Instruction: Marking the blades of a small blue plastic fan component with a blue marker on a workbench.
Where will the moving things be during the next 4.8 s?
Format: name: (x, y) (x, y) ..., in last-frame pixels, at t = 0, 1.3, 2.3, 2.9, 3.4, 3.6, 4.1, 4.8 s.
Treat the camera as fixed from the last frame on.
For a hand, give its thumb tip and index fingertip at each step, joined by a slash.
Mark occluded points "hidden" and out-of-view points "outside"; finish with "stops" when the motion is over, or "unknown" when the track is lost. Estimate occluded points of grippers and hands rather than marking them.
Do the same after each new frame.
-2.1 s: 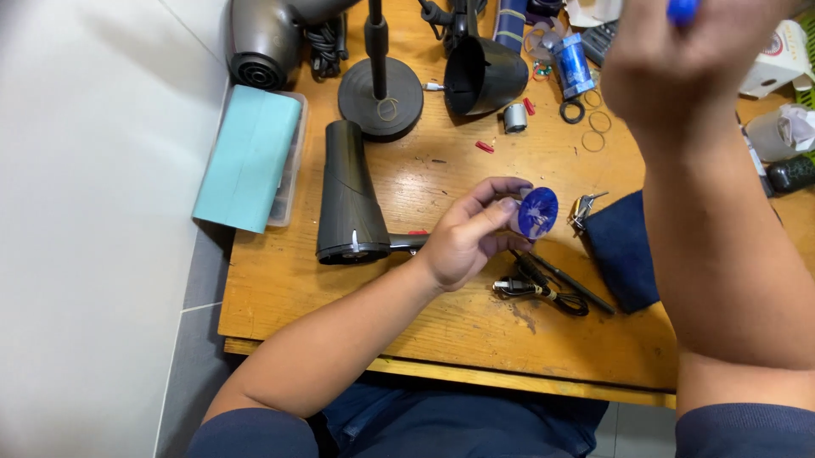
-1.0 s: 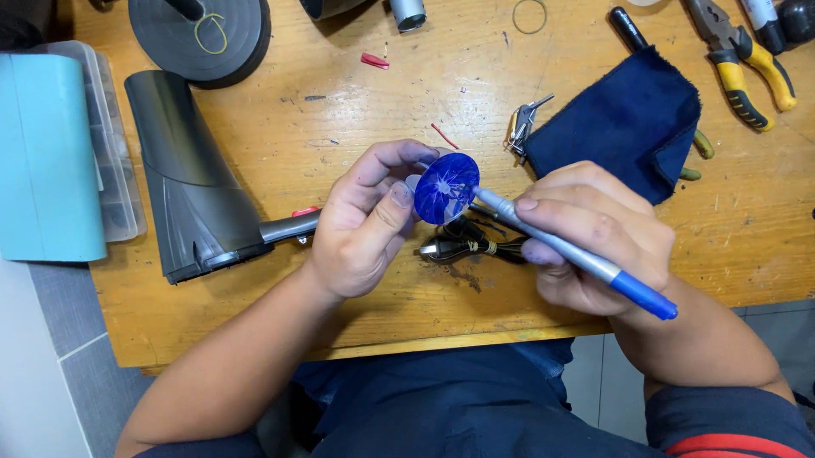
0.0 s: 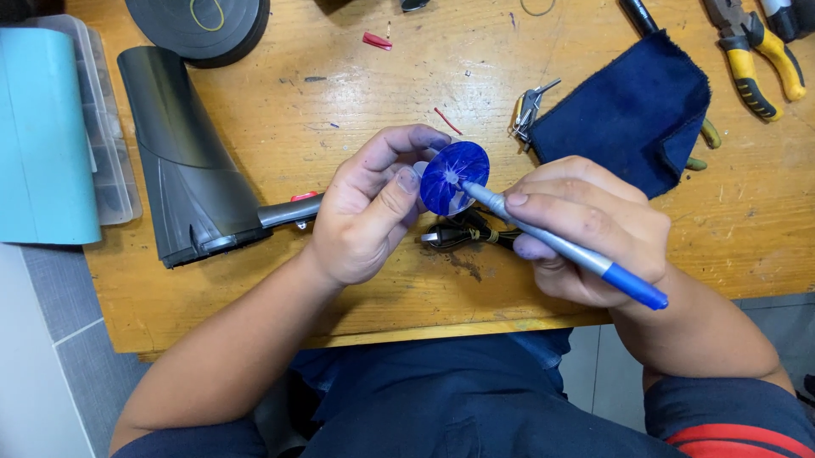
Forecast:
right hand: (519, 244)/(511, 202) (514, 255)/(504, 221) (511, 243)/(506, 212) (527, 243)/(517, 210) (516, 251)/(509, 212) (519, 250)/(512, 214) (524, 240)/(517, 208) (523, 247)/(515, 215)

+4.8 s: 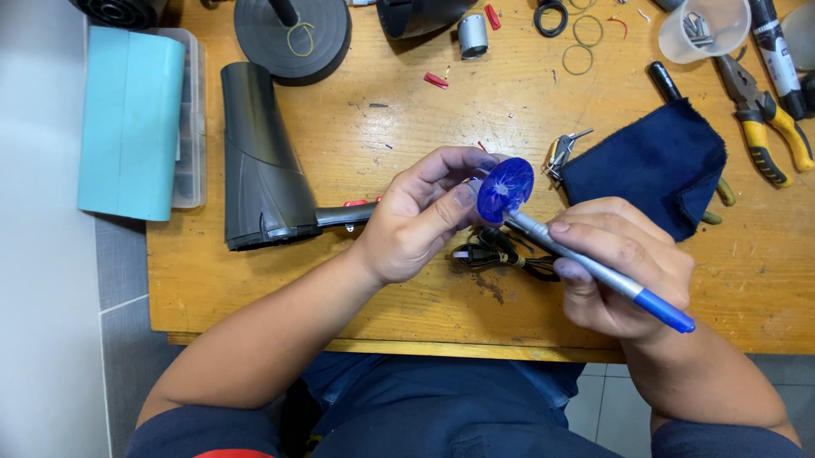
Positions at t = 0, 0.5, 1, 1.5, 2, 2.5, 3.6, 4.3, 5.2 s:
blue and silver marker: (599, 268) (601, 270) (600, 273) (603, 273) (603, 273) (606, 273) (628, 267) stops
right hand: (563, 261)/(556, 234) (556, 263)/(550, 233) (559, 267)/(549, 237) (561, 268)/(550, 238) (561, 266)/(552, 235) (563, 265)/(556, 235) (585, 253)/(582, 222) (587, 253)/(581, 225) (586, 251)/(575, 226)

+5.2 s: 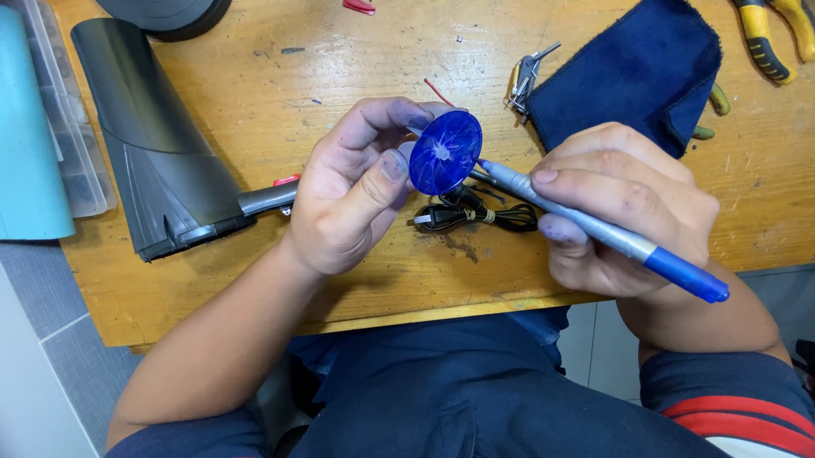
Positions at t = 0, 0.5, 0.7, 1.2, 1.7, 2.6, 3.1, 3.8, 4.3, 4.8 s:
blue plastic fan impeller: (443, 153) (449, 166) (457, 175) (457, 179) (448, 169) (490, 164) (468, 155) (488, 124) (420, 134) (411, 142)
blue and silver marker: (601, 229) (602, 223) (590, 225) (579, 227) (649, 199) (561, 129) (528, 127) (570, 81) (458, 93) (469, 115)
blue marker cap: hidden hidden hidden hidden hidden (425, 159) (425, 159) (425, 159) (426, 176) (428, 193)
left hand: (397, 163)/(421, 121) (410, 162)/(437, 124) (420, 167)/(448, 137) (422, 165)/(449, 136) (411, 158)/(442, 119) unknown
right hand: (551, 214)/(538, 182) (547, 217)/(542, 171) (541, 224)/(537, 172) (533, 225)/(526, 182) (613, 190)/(609, 143) (470, 194)/(536, 108) (452, 187)/(503, 97) (476, 151)/(543, 61) (417, 164)/(430, 97) (442, 156)/(452, 110)

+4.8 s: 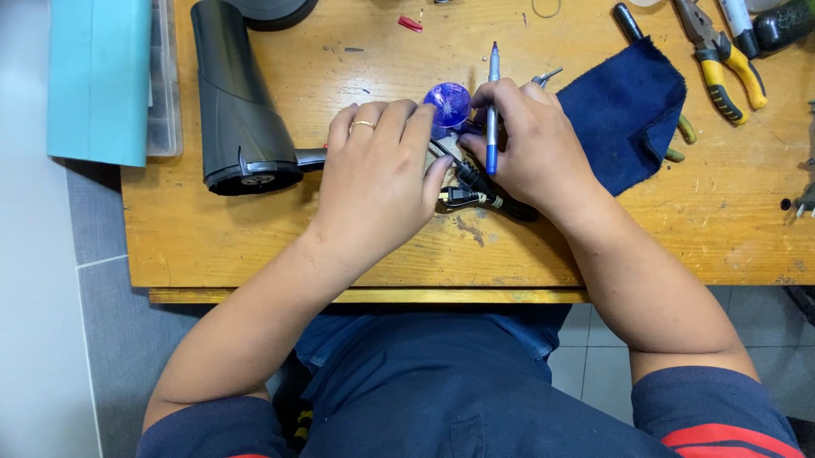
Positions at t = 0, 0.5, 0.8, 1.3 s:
blue and silver marker: (493, 109) (523, 160) (594, 211) (536, 227)
blue marker cap: (460, 153) (461, 166) (442, 167) (456, 205)
left hand: (449, 163)/(428, 111) (470, 172)/(479, 148) (426, 165)/(450, 150) (442, 198)/(464, 206)
right hand: (466, 143)/(480, 103) (471, 176)/(497, 155) (579, 215)/(553, 180) (499, 232)/(480, 206)

